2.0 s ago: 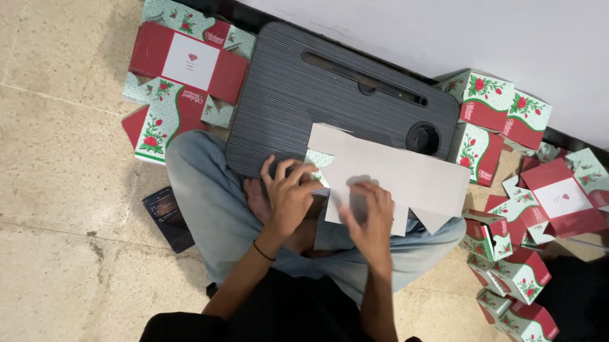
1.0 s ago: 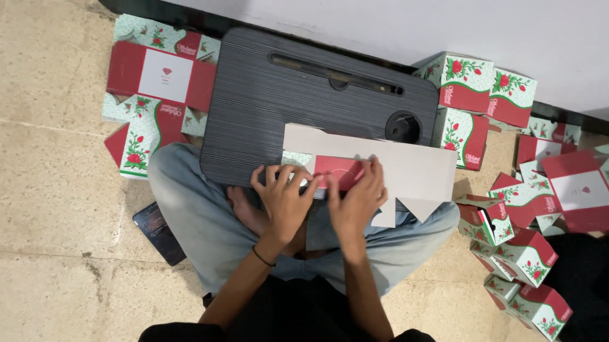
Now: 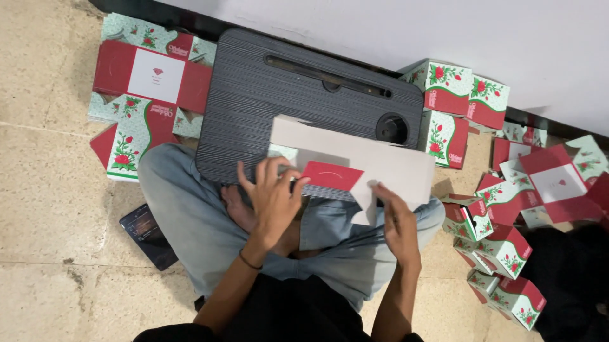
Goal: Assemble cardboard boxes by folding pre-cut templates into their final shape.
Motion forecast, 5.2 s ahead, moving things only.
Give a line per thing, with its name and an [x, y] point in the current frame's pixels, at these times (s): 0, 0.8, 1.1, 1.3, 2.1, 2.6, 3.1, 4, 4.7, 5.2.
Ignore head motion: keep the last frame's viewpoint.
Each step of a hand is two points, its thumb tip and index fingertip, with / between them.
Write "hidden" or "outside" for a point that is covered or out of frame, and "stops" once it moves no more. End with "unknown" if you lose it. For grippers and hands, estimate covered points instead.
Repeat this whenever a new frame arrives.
red and mint rose-print cardboard box: [352, 163] [304, 142] [307, 143] [305, 145] [296, 142] [279, 135] [278, 128] [278, 123] [272, 126] [277, 126]
left hand: [308, 178]/[297, 181] [291, 180]/[301, 174] [312, 161]/[303, 163] [311, 162]/[305, 165] [305, 169]/[295, 172] [302, 175]/[315, 172] [315, 163]/[314, 162] [314, 168]/[322, 163] [315, 168]/[320, 164] [316, 173]/[320, 166]
right hand: [387, 210]/[373, 189] [328, 169]/[339, 173] [318, 171]/[339, 161] [316, 174]/[337, 164] [343, 214]/[351, 192] [340, 174]/[352, 173] [320, 169]/[345, 167] [344, 178]/[354, 158] [330, 187]/[354, 158] [343, 206]/[363, 180]

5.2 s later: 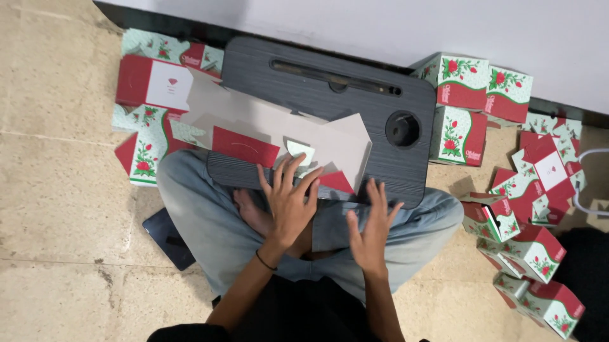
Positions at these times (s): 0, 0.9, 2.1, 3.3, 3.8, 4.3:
red and mint rose-print cardboard box: [276, 131] [314, 193] [343, 154] [353, 169] [358, 170] [366, 172]
left hand: [318, 177]/[321, 170] [278, 198]/[279, 170] [252, 168]/[244, 161] [288, 180]/[288, 180] [291, 181]/[305, 181] [304, 177]/[318, 178]
right hand: [348, 210]/[367, 183] [398, 205]/[405, 192] [348, 172]/[352, 167] [322, 181]/[311, 184] stops

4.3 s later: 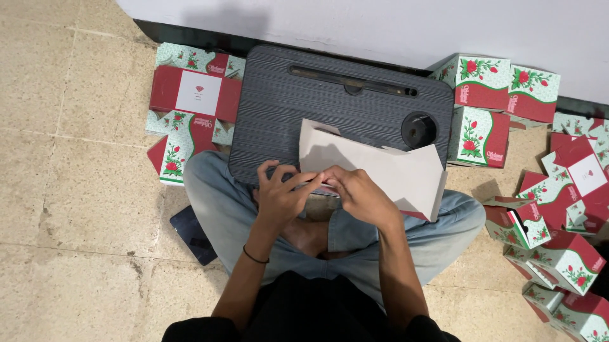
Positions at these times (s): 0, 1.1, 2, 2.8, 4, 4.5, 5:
red and mint rose-print cardboard box: [371, 171] [378, 163] [377, 155] [351, 146] [361, 153] [347, 148] [348, 148]
left hand: [312, 177]/[325, 178] [318, 184]/[326, 180] [324, 186]/[335, 183] [367, 249]/[382, 215] [343, 181]/[342, 154] [337, 180]/[331, 183] [340, 177]/[334, 185]
right hand: [330, 182]/[321, 185] [382, 192]/[378, 190] [364, 185]/[350, 191] [361, 222]/[379, 209] [353, 194]/[369, 181] [368, 187]/[360, 183] [367, 187]/[361, 186]

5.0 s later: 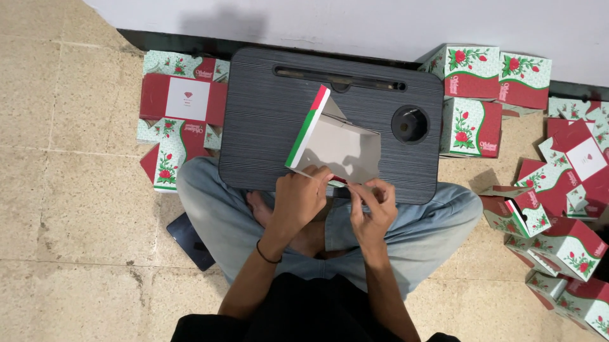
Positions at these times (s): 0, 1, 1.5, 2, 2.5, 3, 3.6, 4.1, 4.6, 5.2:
red and mint rose-print cardboard box: [335, 147] [322, 140] [317, 141] [321, 139] [329, 159] [325, 168] [331, 159] [329, 155] [324, 153] [318, 152]
left hand: [329, 176]/[324, 185] [305, 180]/[308, 176] [306, 171]/[309, 171] [309, 173]/[326, 173] [316, 193]/[314, 179] [295, 174]/[253, 159] [301, 157]/[296, 124] [293, 177]/[301, 149] [294, 181]/[299, 171] [292, 183]/[290, 177]
right hand: [357, 185]/[351, 184] [358, 182]/[344, 181] [354, 181]/[339, 182] [353, 182]/[337, 181] [349, 208]/[349, 204] [398, 175]/[413, 142] [376, 155]/[368, 130] [361, 178]/[355, 160] [350, 186]/[351, 170] [344, 184]/[345, 177]

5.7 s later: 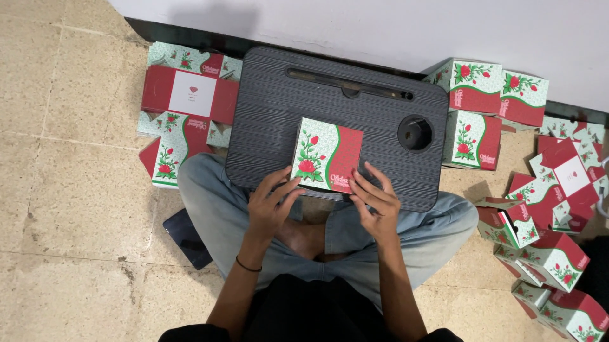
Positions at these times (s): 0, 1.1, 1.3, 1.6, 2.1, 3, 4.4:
red and mint rose-print cardboard box: [327, 157] [338, 168] [426, 146] [543, 173] [472, 171] [468, 177] [468, 177]
left hand: [303, 186]/[300, 178] [289, 198]/[288, 180] [306, 205]/[299, 186] [310, 202]/[298, 185] [310, 203]/[297, 184] [151, 178]/[113, 176] [139, 172]/[126, 173]
right hand: [349, 192]/[350, 181] [340, 209]/[357, 154] [403, 186]/[456, 161] [515, 176]/[556, 189] [480, 176]/[482, 177] [439, 199]/[454, 197] [437, 198]/[444, 198]

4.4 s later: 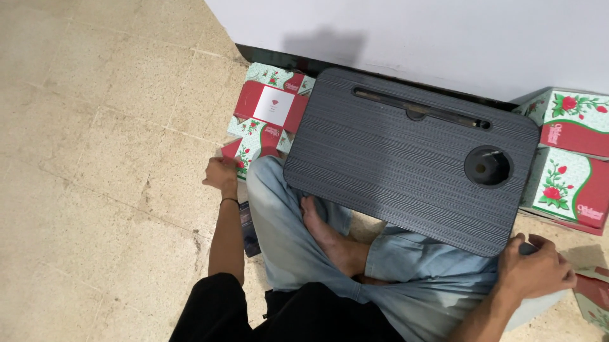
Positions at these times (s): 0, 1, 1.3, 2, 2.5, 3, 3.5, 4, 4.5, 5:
flat rose-print cardboard box template: [268, 116] [267, 115] [267, 115] [260, 95] [361, 125] [381, 151] [400, 166] [403, 189] [391, 189] [359, 182]
left hand: [234, 161]/[225, 160] [222, 152]/[221, 152] [231, 154]/[220, 152] [205, 146]/[209, 149] [311, 200]/[314, 203] [293, 191]/[282, 178] [327, 178]/[313, 160] [368, 180]/[369, 170] [424, 218]/[425, 185] [384, 207]/[389, 175]
right hand: [523, 237]/[534, 240] [524, 235]/[533, 238] [524, 234]/[531, 237] [529, 238]/[535, 239] [566, 258]/[567, 260] [495, 212]/[515, 209] [479, 217]/[485, 226] [477, 262]/[480, 256] [475, 242]/[498, 225] [436, 269]/[417, 235]

